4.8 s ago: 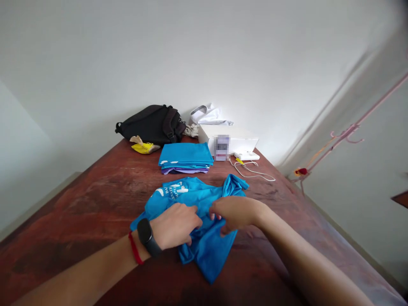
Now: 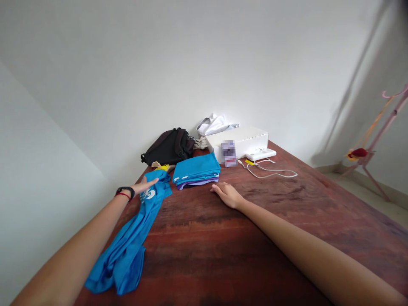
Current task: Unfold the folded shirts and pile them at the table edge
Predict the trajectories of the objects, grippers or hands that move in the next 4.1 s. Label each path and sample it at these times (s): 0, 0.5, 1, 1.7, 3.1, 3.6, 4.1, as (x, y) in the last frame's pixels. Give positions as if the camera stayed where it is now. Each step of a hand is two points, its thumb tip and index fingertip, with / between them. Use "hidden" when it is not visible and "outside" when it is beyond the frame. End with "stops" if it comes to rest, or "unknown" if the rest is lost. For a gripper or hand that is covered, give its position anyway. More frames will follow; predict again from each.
blue T-shirt with white print: hidden (136, 230) (131, 232) (124, 235) stops
blue T-shirt with white print: (196, 167) (196, 167) (196, 167) (200, 167) (209, 176) (206, 219) (223, 226)

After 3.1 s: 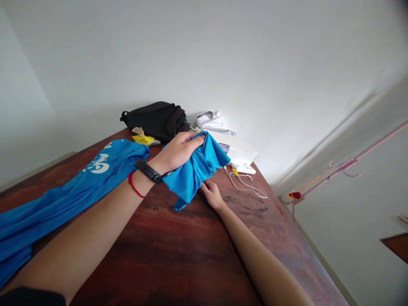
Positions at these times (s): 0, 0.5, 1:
blue T-shirt with white print: (198, 168) (185, 214) (186, 220)
left hand: (208, 137)/(207, 148) (226, 128)/(218, 169) (196, 175)/(189, 181)

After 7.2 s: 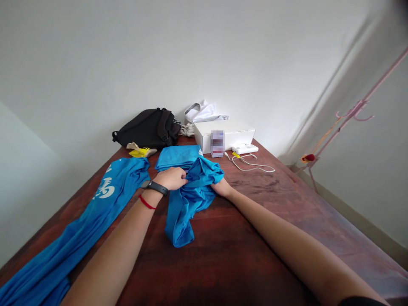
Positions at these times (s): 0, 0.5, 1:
blue T-shirt with white print: (190, 196) (186, 181) (169, 175)
left hand: (188, 181)/(182, 185) (159, 135)/(162, 140) (95, 124)/(105, 129)
right hand: (203, 178)/(199, 166) (204, 176)/(201, 172) (218, 163)/(219, 168)

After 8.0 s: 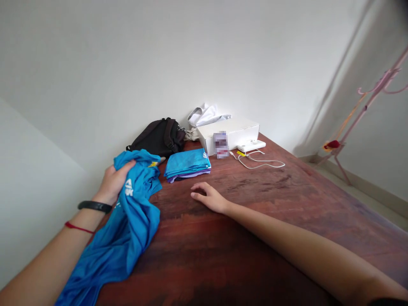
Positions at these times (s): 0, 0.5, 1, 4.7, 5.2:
blue T-shirt with white print: (124, 223) (125, 216) (117, 231) (111, 231) (111, 231)
two-tone blue shirt: (187, 162) (187, 162) (187, 162) hidden (194, 217)
left hand: (137, 161)/(135, 160) (142, 163)/(127, 160) (133, 207)/(134, 190) unknown
right hand: (192, 195)/(191, 190) (194, 201)/(192, 199) (195, 199)/(193, 199) (198, 190)/(196, 185) (200, 184)/(200, 186)

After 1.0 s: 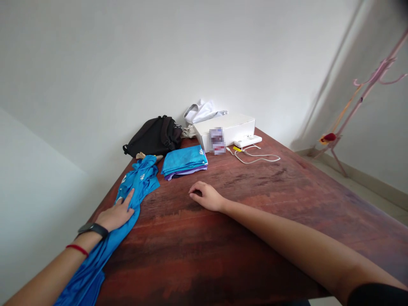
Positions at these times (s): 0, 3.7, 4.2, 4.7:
two-tone blue shirt: (185, 158) hidden (189, 212) (187, 214)
right hand: (191, 196)/(190, 196) (194, 186)/(192, 181) (196, 181)/(196, 183) (189, 192)/(191, 183)

